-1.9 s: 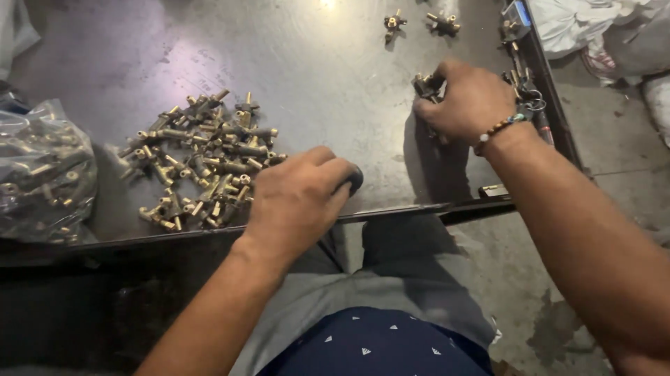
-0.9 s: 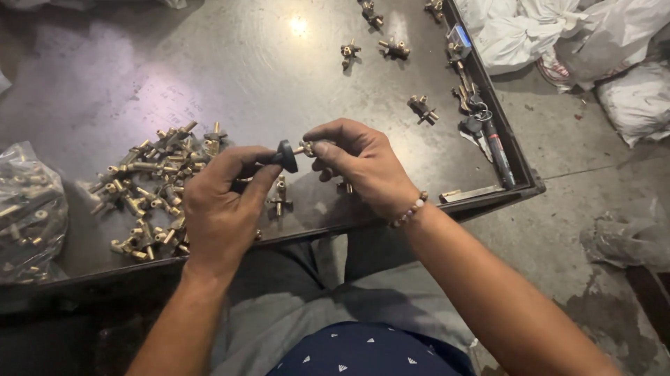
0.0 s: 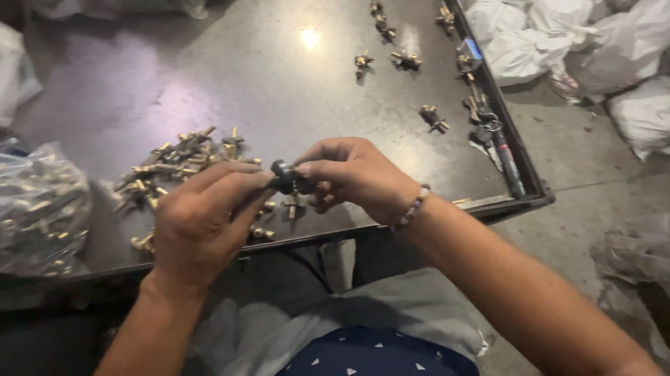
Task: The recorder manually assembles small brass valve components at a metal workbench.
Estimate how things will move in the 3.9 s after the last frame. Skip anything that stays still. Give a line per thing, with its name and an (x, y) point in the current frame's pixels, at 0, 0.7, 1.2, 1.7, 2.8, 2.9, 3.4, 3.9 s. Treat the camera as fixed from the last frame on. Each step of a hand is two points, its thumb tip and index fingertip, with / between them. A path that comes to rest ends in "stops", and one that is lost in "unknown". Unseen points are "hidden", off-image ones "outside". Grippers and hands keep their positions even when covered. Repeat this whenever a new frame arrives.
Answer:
black plastic knob: (282, 176) (292, 160) (311, 141) (316, 148) (322, 151) (316, 145) (326, 156) (303, 158)
small brass valve: hidden (355, 178) (346, 149) (348, 151) (345, 162) (342, 155) (343, 163) (324, 163)
left hand: (264, 188)/(260, 169) (284, 170)/(275, 158) (305, 150)/(298, 140) (310, 159)/(303, 146) (316, 159)/(309, 146) (311, 154)/(305, 142) (318, 163)/(313, 149) (290, 166)/(288, 155)
right hand: (302, 168)/(297, 170) (357, 173)/(339, 165) (351, 151)/(345, 140) (355, 143)/(346, 159) (347, 149)/(337, 159) (347, 145)/(338, 157) (345, 151)/(335, 155) (322, 148)/(317, 166)

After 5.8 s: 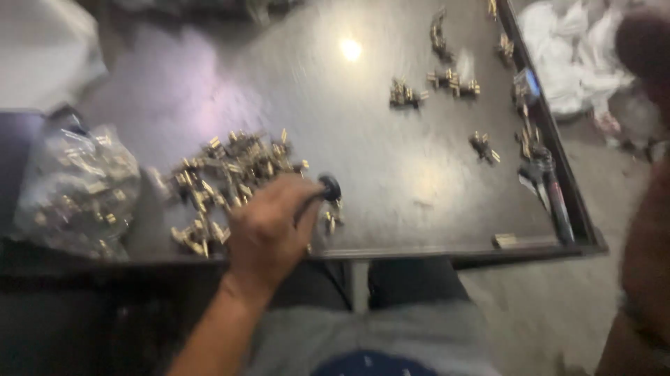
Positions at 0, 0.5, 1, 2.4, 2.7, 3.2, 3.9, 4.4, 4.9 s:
black plastic knob: (330, 189) (331, 192) (335, 192) (367, 195) (374, 201) (362, 203) (261, 178) (299, 210) (310, 218)
small brass valve: hidden (410, 98) (409, 120) (390, 196) (394, 199) (383, 202) hidden hidden hidden
small brass valve: hidden hidden hidden hidden hidden hidden hidden (327, 210) (341, 214)
left hand: (318, 197)/(317, 184) (321, 202)/(319, 190) (326, 203)/(322, 189) (354, 203)/(356, 187) (359, 209)/(365, 193) (351, 213)/(352, 200) (253, 192)/(250, 176) (288, 226)/(288, 207) (292, 230)/(297, 209)

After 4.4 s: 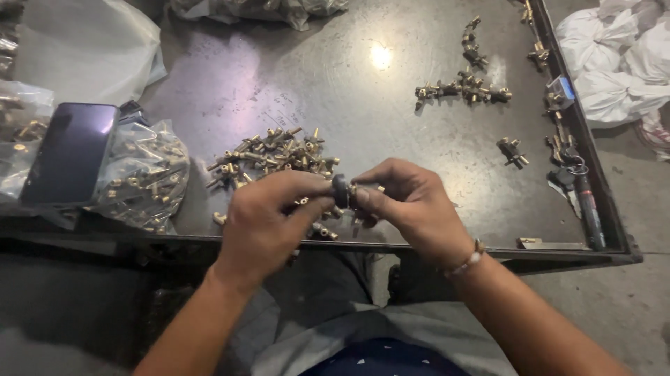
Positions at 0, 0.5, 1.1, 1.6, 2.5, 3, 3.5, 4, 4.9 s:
black plastic knob: (339, 191) (348, 199) (358, 222) (376, 220) (388, 233) (388, 248) (393, 250) stops
small brass valve: (364, 195) (378, 196) (382, 223) (404, 220) (415, 231) (417, 248) (424, 248) stops
left hand: (329, 205)/(329, 188) (332, 207)/(338, 190) (339, 224)/(346, 212) (349, 228)/(355, 210) (367, 248)/(376, 231) (371, 252)/(373, 246) (376, 253)/(377, 248) (379, 250)/(378, 243) (375, 253)/(381, 238)
right hand: (361, 200)/(357, 188) (373, 215)/(373, 196) (386, 233)/(384, 216) (402, 230)/(397, 213) (411, 236)/(401, 233) (416, 256)/(415, 237) (420, 255)/(413, 236) (424, 258)/(420, 238) (422, 258)/(416, 240)

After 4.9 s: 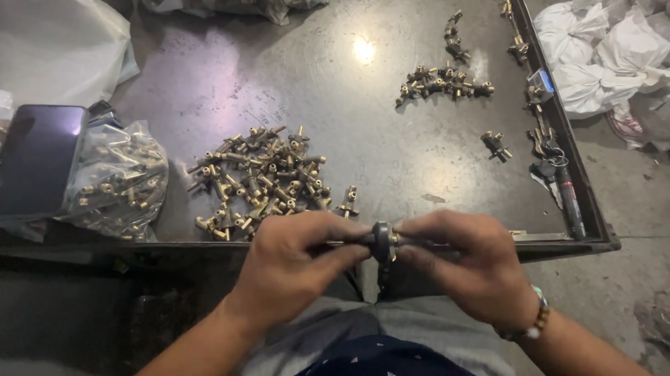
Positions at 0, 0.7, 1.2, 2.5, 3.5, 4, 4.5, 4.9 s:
black plastic knob: (381, 242) (366, 229) (260, 195) (374, 223) (387, 233) (305, 171) (345, 183) (340, 188)
small brass valve: (408, 241) (395, 226) hidden hidden hidden hidden hidden hidden
small brass valve: (349, 203) (349, 203) (339, 206) (392, 226) (409, 232) (380, 153) hidden hidden
bunch of brass valves: (445, 82) (445, 82) (445, 82) (445, 82) (445, 82) (445, 82) (445, 82) (452, 62)
left hand: (360, 250)/(365, 235) (337, 240)/(342, 225) (242, 207)/(237, 192) (360, 231)/(361, 214) (366, 241)/(373, 222) (295, 184)/(287, 165) (334, 195)/(331, 180) (328, 199)/(325, 184)
right hand: (407, 253)/(400, 235) (395, 229)/(387, 224) (357, 204)/(336, 190) (399, 221)/(387, 227) (412, 239)/(406, 226) (396, 171)/(392, 145) (448, 122)/(501, 77) (431, 64)/(482, 11)

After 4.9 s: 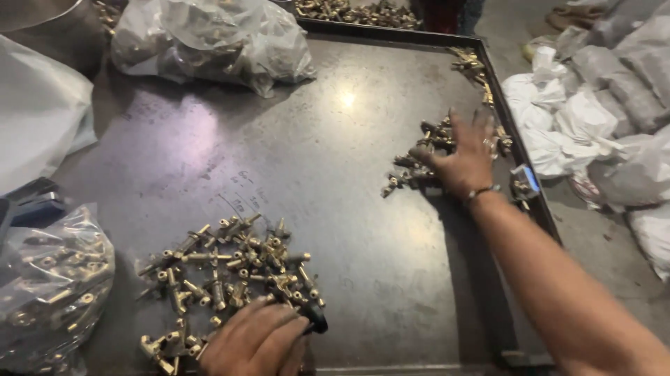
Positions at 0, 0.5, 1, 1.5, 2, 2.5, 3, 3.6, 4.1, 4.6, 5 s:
black plastic knob: (315, 319) (308, 318) (321, 330) (382, 368) outside outside outside outside outside outside outside
bunch of brass valves: (431, 157) (398, 192) (439, 297) outside stops
small brass valve: hidden hidden hidden (424, 344) outside outside (437, 359) hidden hidden hidden hidden
small brass valve: hidden hidden hidden hidden hidden hidden hidden (429, 251) (415, 339) (418, 370) outside
left hand: (300, 331)/(296, 318) (296, 336)/(295, 318) (311, 341)/(305, 327) outside/(365, 362) outside outside outside outside outside outside outside
right hand: (410, 156)/(458, 107) (381, 201)/(385, 179) (410, 287)/(393, 265) (431, 356)/(424, 329) (436, 369)/(416, 373) outside (428, 349)/(415, 363) (423, 264)/(433, 252) (429, 322)/(412, 331) (417, 370)/(404, 365) (418, 372)/outside

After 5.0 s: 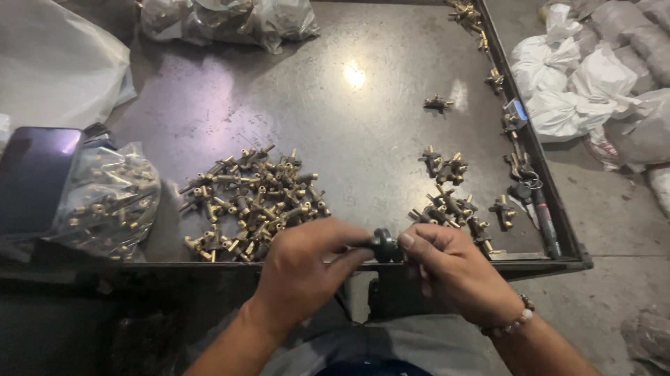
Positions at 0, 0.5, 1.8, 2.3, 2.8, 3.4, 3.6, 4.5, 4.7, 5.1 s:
black plastic knob: (383, 245) (296, 207) (384, 229) (388, 239) (385, 241) (310, 218) (328, 223) (394, 225) (393, 228) (396, 238)
small brass valve: (430, 161) (430, 161) (407, 233) (412, 237) (408, 251) (335, 240) (335, 240) hidden hidden hidden
small brass valve: hidden hidden hidden hidden hidden hidden (453, 171) (421, 227) (417, 230) (417, 242)
left hand: (365, 254)/(368, 238) (288, 217)/(280, 203) (373, 239)/(372, 222) (373, 246)/(374, 228) (371, 252)/(374, 235) (297, 230)/(290, 215) (316, 236)/(311, 219) (381, 238)/(382, 219) (381, 241)/(380, 222) (382, 247)/(383, 230)
right hand: (406, 239)/(400, 257) (407, 174)/(423, 143) (418, 229)/(406, 227) (413, 242)/(403, 232) (409, 234)/(402, 246) (438, 169)/(428, 147) (452, 178)/(445, 162) (427, 208)/(420, 222) (423, 215)/(415, 228) (413, 227)/(407, 236)

